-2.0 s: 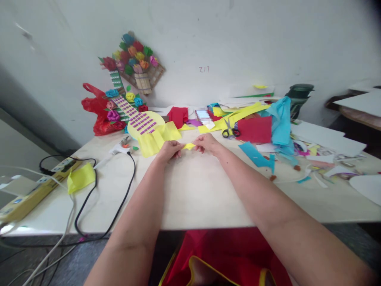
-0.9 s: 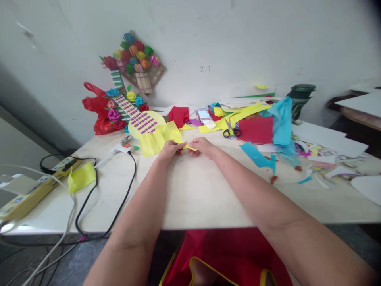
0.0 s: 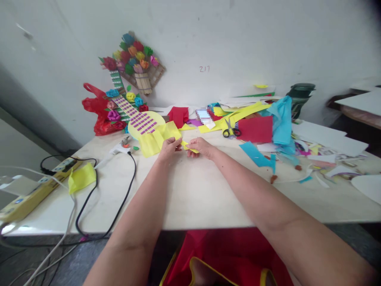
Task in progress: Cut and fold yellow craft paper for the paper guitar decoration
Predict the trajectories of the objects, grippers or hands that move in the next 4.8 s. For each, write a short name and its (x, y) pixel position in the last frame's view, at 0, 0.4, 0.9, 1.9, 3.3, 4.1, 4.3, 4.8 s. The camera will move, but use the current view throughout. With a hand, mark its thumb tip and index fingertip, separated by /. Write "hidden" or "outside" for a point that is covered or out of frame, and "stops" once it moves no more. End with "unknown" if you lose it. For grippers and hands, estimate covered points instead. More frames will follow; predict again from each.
small folded yellow paper piece: (187, 146) (188, 149) (184, 143) (182, 143) (195, 138) stops
yellow crepe paper square: (151, 142) (151, 142) (151, 142) (151, 142) (149, 143) (153, 140) (152, 139) (179, 131)
left hand: (182, 139)/(179, 145) (186, 141)/(181, 146) (180, 137)/(178, 142) (178, 137)/(178, 139) (165, 139)/(165, 139) (154, 146)/(146, 137) (151, 146)/(142, 137) (173, 137)/(167, 129)
right hand: (185, 147)/(188, 150) (184, 145)/(188, 150) (186, 143)/(190, 147) (186, 144)/(187, 147) (199, 138)/(198, 137) (186, 150)/(184, 152) (186, 150)/(184, 152) (191, 133)/(190, 135)

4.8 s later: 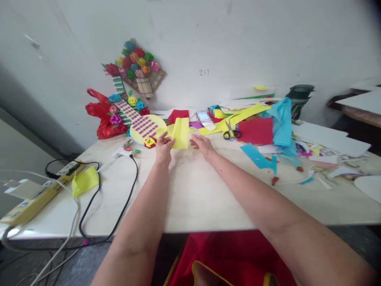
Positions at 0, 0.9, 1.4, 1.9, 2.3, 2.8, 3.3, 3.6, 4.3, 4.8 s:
yellow crepe paper square: (180, 133) (192, 149) (189, 148) (191, 154) (191, 157) stops
left hand: (175, 140)/(168, 132) (182, 141)/(182, 138) (180, 143)/(176, 146) (183, 147)/(184, 147) (183, 149)/(184, 150) (182, 149)/(182, 150) (181, 149)/(182, 148) stops
right hand: (192, 135)/(191, 138) (194, 141)/(193, 140) (194, 143)/(196, 144) (193, 147)/(194, 148) (192, 149)/(193, 149) (192, 150)/(192, 149) (192, 150)/(191, 149) (193, 148)/(190, 145) stops

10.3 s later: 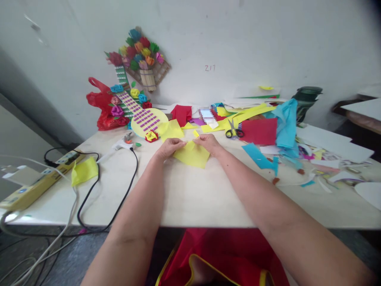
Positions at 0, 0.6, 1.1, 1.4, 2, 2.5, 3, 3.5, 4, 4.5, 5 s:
yellow crepe paper square: (192, 155) (192, 155) (191, 154) (191, 156) (190, 149) (190, 149) (189, 147) (189, 149) (188, 153) (188, 151) (187, 148)
left hand: (186, 144)/(184, 148) (191, 145)/(187, 148) (189, 143)/(186, 148) (190, 145)/(187, 148) (188, 138)/(185, 142) (187, 138)/(185, 141) (182, 137)/(178, 145) (183, 139)/(181, 144) (185, 141)/(183, 145) (185, 139)/(182, 143) (184, 136)/(181, 140)

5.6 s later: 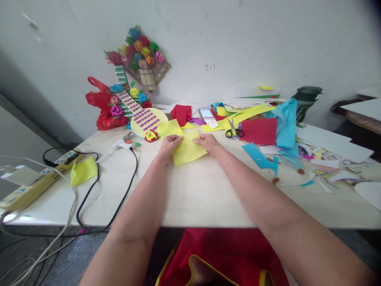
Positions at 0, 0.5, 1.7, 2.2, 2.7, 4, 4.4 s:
right hand: (193, 142)/(194, 141) (193, 139)/(191, 138) (195, 143)/(186, 143) (192, 140)/(194, 144) (189, 143)/(193, 146) (190, 140)/(192, 144) (190, 141)/(191, 143)

